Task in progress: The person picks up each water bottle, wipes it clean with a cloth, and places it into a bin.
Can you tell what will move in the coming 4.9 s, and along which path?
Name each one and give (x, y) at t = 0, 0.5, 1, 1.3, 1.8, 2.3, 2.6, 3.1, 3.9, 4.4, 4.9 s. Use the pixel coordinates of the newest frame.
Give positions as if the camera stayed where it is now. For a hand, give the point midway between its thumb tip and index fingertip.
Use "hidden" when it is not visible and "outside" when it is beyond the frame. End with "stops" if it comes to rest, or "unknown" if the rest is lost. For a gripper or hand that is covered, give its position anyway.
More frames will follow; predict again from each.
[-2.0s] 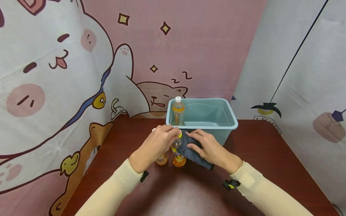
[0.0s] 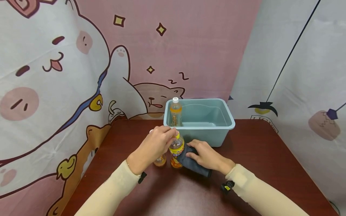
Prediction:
dark gray cloth: (192, 162) (193, 156) (192, 151) (192, 151) (192, 152) (192, 155) (193, 157) (193, 165) (193, 166) (194, 158) (191, 152)
right hand: (189, 150) (190, 143) (188, 139) (187, 139) (188, 141) (189, 144) (189, 146) (189, 156) (189, 153) (190, 144) (188, 139)

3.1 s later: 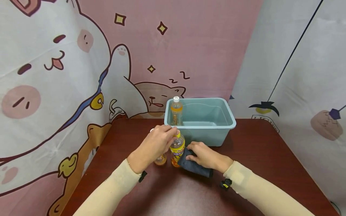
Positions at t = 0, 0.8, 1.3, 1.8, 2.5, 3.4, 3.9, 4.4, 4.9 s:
dark gray cloth: (194, 164) (193, 165) (194, 157) (192, 151) (198, 152) (200, 148) (198, 150) (199, 152) (200, 155)
right hand: (190, 155) (190, 152) (191, 143) (188, 138) (194, 140) (195, 137) (191, 141) (191, 143) (193, 147)

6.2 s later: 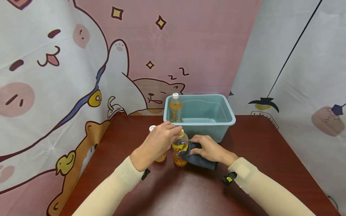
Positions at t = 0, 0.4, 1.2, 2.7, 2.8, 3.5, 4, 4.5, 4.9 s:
dark gray cloth: (199, 158) (201, 153) (197, 145) (201, 153) (201, 156) (200, 163) (200, 161) (202, 154) (202, 151)
right hand: (191, 149) (192, 143) (189, 135) (193, 144) (192, 146) (192, 156) (191, 154) (192, 145) (193, 140)

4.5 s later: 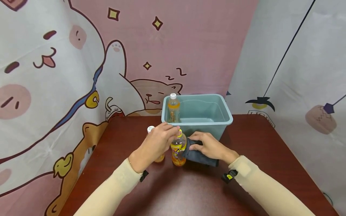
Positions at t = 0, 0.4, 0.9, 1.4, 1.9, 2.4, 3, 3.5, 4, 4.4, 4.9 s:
dark gray cloth: (200, 154) (200, 150) (199, 146) (199, 148) (200, 164) (202, 162) (208, 156) (207, 146) (199, 149) (199, 150) (202, 156)
right hand: (190, 145) (191, 140) (191, 136) (191, 139) (191, 156) (192, 154) (200, 146) (200, 136) (191, 139) (192, 142) (193, 149)

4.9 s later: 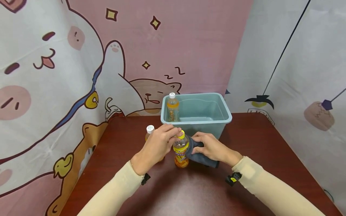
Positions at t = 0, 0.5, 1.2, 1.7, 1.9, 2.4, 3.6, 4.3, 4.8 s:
dark gray cloth: (201, 155) (201, 164) (201, 159) (203, 152) (201, 148) (199, 146) (201, 159) (201, 162) (203, 155)
right hand: (192, 148) (192, 158) (191, 151) (193, 142) (193, 139) (190, 137) (192, 153) (192, 154) (193, 145)

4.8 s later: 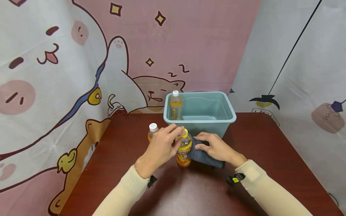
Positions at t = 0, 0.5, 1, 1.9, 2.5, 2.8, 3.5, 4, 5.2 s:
dark gray cloth: (205, 155) (206, 147) (200, 147) (203, 158) (203, 160) (204, 160) (206, 146) (201, 147) (202, 160)
right hand: (196, 144) (196, 134) (193, 136) (195, 151) (195, 155) (196, 153) (200, 137) (193, 139) (193, 151)

